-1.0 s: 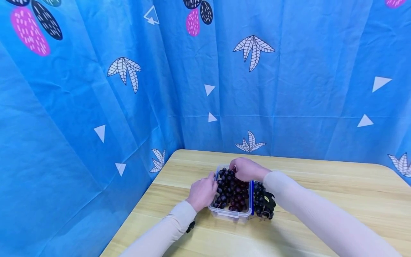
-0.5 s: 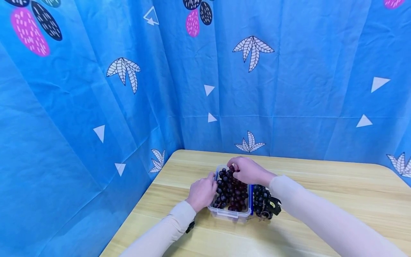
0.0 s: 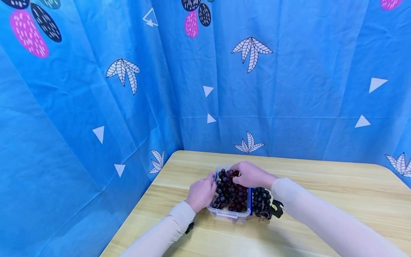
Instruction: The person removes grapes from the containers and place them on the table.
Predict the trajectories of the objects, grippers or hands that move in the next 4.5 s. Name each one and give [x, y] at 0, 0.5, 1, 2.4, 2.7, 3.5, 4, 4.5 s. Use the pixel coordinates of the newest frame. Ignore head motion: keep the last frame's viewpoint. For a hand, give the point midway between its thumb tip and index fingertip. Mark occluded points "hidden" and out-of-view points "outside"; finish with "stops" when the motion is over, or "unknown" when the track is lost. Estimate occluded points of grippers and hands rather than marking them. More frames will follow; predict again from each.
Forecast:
red grape bunch: [239, 193] [238, 194] [238, 194] [240, 186] [242, 181] [252, 172] [263, 176] [274, 184]
right hand: [229, 176] [227, 179] [226, 179] [230, 172] [233, 168] [243, 158] [253, 161] [264, 168]

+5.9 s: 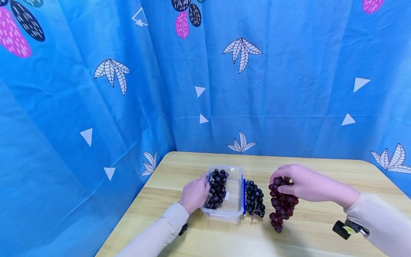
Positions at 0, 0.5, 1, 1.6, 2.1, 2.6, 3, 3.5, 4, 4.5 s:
red grape bunch: [283, 202] [281, 198] [277, 194] stops
right hand: [272, 187] [270, 182] [266, 176] [262, 173] [263, 172] [262, 172] [263, 170] [267, 171] [274, 184] [274, 184]

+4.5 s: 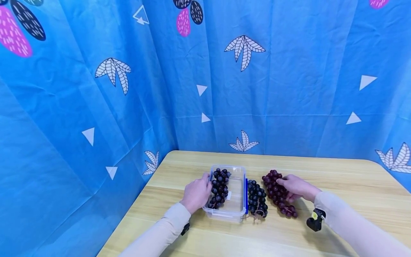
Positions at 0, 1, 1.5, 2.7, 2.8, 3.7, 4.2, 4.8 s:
right hand: [277, 184] [277, 188] [282, 200] [283, 223] [283, 223] [281, 189] [277, 191] [283, 189]

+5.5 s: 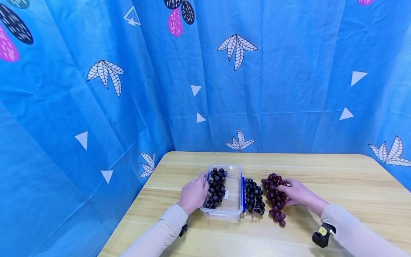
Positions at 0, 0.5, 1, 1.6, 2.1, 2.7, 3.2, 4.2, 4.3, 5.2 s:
right hand: [278, 186] [281, 179] [264, 173] [236, 170] [222, 170] [213, 171] [211, 171] [215, 179] [216, 179] [219, 179]

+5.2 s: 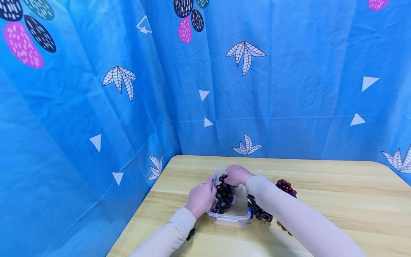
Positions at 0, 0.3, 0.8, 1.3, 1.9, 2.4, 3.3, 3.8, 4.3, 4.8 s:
large dark purple grape bunch: [223, 193] [224, 194] [225, 195] [224, 194] [226, 194] [228, 192] [234, 182] [243, 174] [255, 167] [276, 170]
right hand: [226, 182] [225, 183] [224, 183] [220, 181] [222, 181] [223, 179] [229, 168] [239, 159] [252, 151] [273, 156]

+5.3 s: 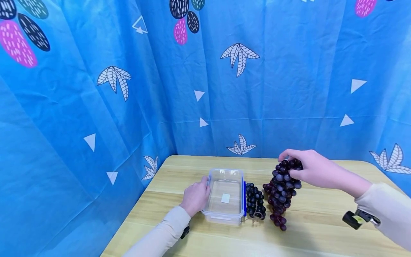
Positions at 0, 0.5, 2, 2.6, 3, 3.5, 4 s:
large dark purple grape bunch: [285, 183] [301, 195] [317, 204] [312, 201] [309, 200] [306, 199] [304, 200]
right hand: [283, 167] [296, 178] [312, 188] [304, 183] [301, 181] [298, 179] [295, 178]

